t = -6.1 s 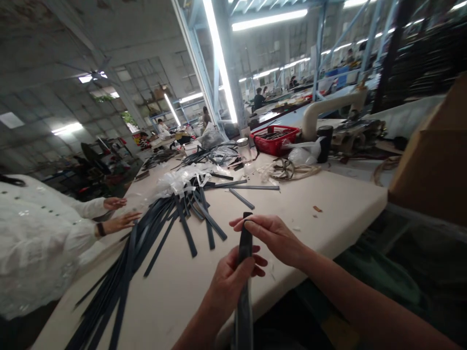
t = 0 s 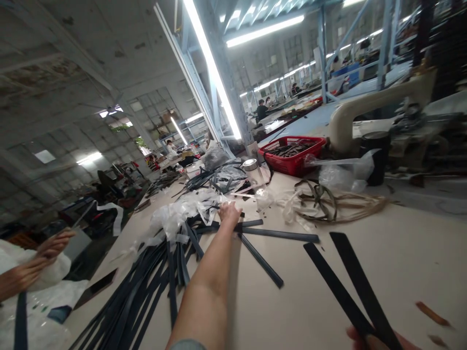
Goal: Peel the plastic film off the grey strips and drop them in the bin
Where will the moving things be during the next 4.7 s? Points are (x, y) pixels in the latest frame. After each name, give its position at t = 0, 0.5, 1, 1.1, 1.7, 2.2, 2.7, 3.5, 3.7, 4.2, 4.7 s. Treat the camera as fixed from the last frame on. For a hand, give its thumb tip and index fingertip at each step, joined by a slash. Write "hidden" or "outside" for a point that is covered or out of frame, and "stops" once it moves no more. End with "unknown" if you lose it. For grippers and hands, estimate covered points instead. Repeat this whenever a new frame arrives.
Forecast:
long dark grey strip: hidden hidden (373, 345) outside outside outside outside hidden hidden outside outside
long dark grey strip: hidden hidden (384, 332) outside outside outside outside hidden hidden outside outside
bunch of clear plastic film sleeves: (235, 201) (229, 199) (197, 250) (193, 275) (174, 292) (191, 285) (177, 327) stops
left hand: (243, 207)/(235, 204) (231, 200)/(229, 202) (185, 257)/(191, 244) (177, 277)/(184, 261) (201, 324)/(219, 300) (193, 293)/(203, 274) outside outside outside outside unknown

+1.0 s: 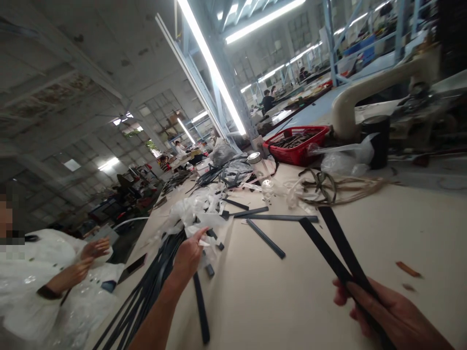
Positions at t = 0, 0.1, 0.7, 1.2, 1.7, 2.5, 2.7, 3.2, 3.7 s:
long dark grey strip: (354, 292) (361, 299) outside outside outside outside outside outside outside
long dark grey strip: (363, 282) (373, 293) outside outside outside outside outside outside outside
bunch of clear plastic film sleeves: (212, 231) (210, 251) (197, 254) (208, 257) (201, 282) stops
clear plastic film sleeve: hidden hidden hidden hidden hidden (226, 326) (229, 328) outside hidden
left hand: (202, 238)/(206, 228) (197, 252)/(201, 241) (218, 277)/(230, 261) (210, 264)/(218, 250) outside outside outside outside unknown
right hand: (345, 281)/(333, 286) (349, 279)/(336, 283) (236, 345)/(230, 342) outside (250, 348)/(244, 347) outside outside outside outside

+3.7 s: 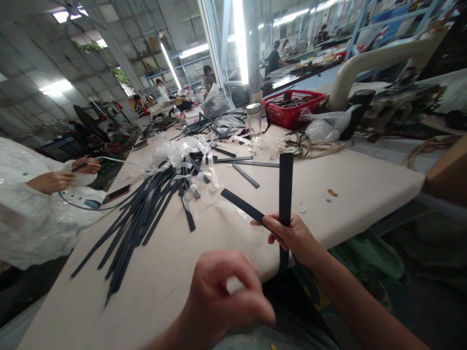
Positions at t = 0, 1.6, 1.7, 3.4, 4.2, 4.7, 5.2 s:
long dark grey strip: (269, 222) (285, 264) (284, 263) (302, 276) (306, 282) (298, 265) (304, 265)
long dark grey strip: (285, 228) (296, 298) (292, 297) hidden hidden (430, 337) outside
clear plastic film sleeve: hidden (221, 216) (223, 215) (272, 234) (269, 231) (274, 229) (286, 242)
right hand: (261, 216)/(254, 224) (290, 271)/(278, 260) (286, 269)/(276, 262) unknown

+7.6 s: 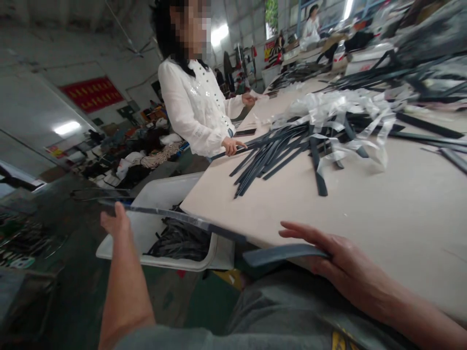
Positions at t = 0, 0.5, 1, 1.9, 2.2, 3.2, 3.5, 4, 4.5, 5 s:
long dark grey strip: (306, 251) outside outside outside outside outside outside outside outside outside
clear plastic film sleeve: hidden hidden hidden (441, 196) outside outside outside outside outside (457, 212)
left hand: (120, 203)/(108, 205) (232, 181)/(234, 179) (434, 181)/(401, 187) outside/(455, 238) outside/(465, 259) outside outside outside outside outside
right hand: (308, 248)/(289, 228) outside outside (465, 217)/(433, 224) outside outside outside outside outside outside

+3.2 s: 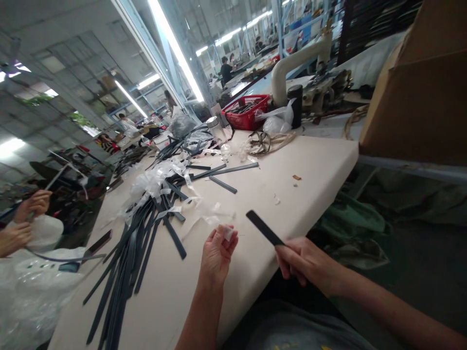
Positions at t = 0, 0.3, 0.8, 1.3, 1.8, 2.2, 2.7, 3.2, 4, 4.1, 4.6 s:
long dark grey strip: (281, 247) (278, 268) (273, 270) (271, 263) (276, 270) (275, 264) (274, 264) (273, 266) (273, 242) (273, 243) (273, 262)
clear plastic film sleeve: (213, 219) (214, 215) (214, 221) (215, 223) (212, 225) (214, 228) (213, 228) (213, 227) (227, 230) (228, 234) (213, 226)
left hand: (223, 226)/(224, 227) (228, 224)/(228, 228) (232, 225)/(232, 227) (236, 226)/(235, 228) (231, 224)/(230, 230) (233, 226)/(233, 227) (235, 227)/(235, 230) (236, 227)/(235, 230) (252, 236)/(254, 237) (250, 234)/(250, 237) (234, 228)/(236, 234)
right hand: (271, 245)/(283, 273) (271, 270)/(288, 303) (268, 269)/(282, 301) (268, 268)/(281, 297) (270, 271)/(285, 304) (268, 265)/(280, 296) (268, 264)/(279, 292) (267, 268)/(279, 299) (253, 238)/(258, 246) (255, 240)/(260, 246) (270, 259)/(277, 283)

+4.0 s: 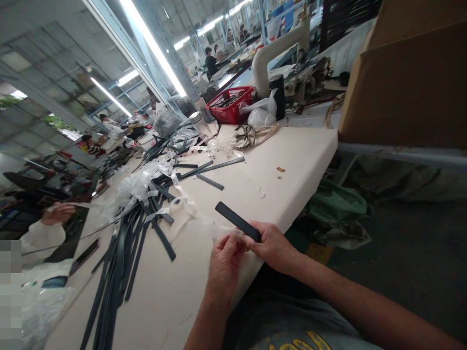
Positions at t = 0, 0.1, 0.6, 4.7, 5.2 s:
long dark grey strip: (257, 236) (257, 238) (258, 256) (255, 249) (244, 282)
clear plastic film sleeve: (212, 229) (213, 233) (198, 227) (244, 242) (244, 282)
left hand: (236, 233)/(239, 233) (234, 231)/(236, 234) (219, 227)/(222, 232) (205, 209)/(207, 205) (209, 206)/(212, 200)
right hand: (237, 235)/(243, 242) (239, 237)/(245, 242) (255, 254)/(262, 276) unknown

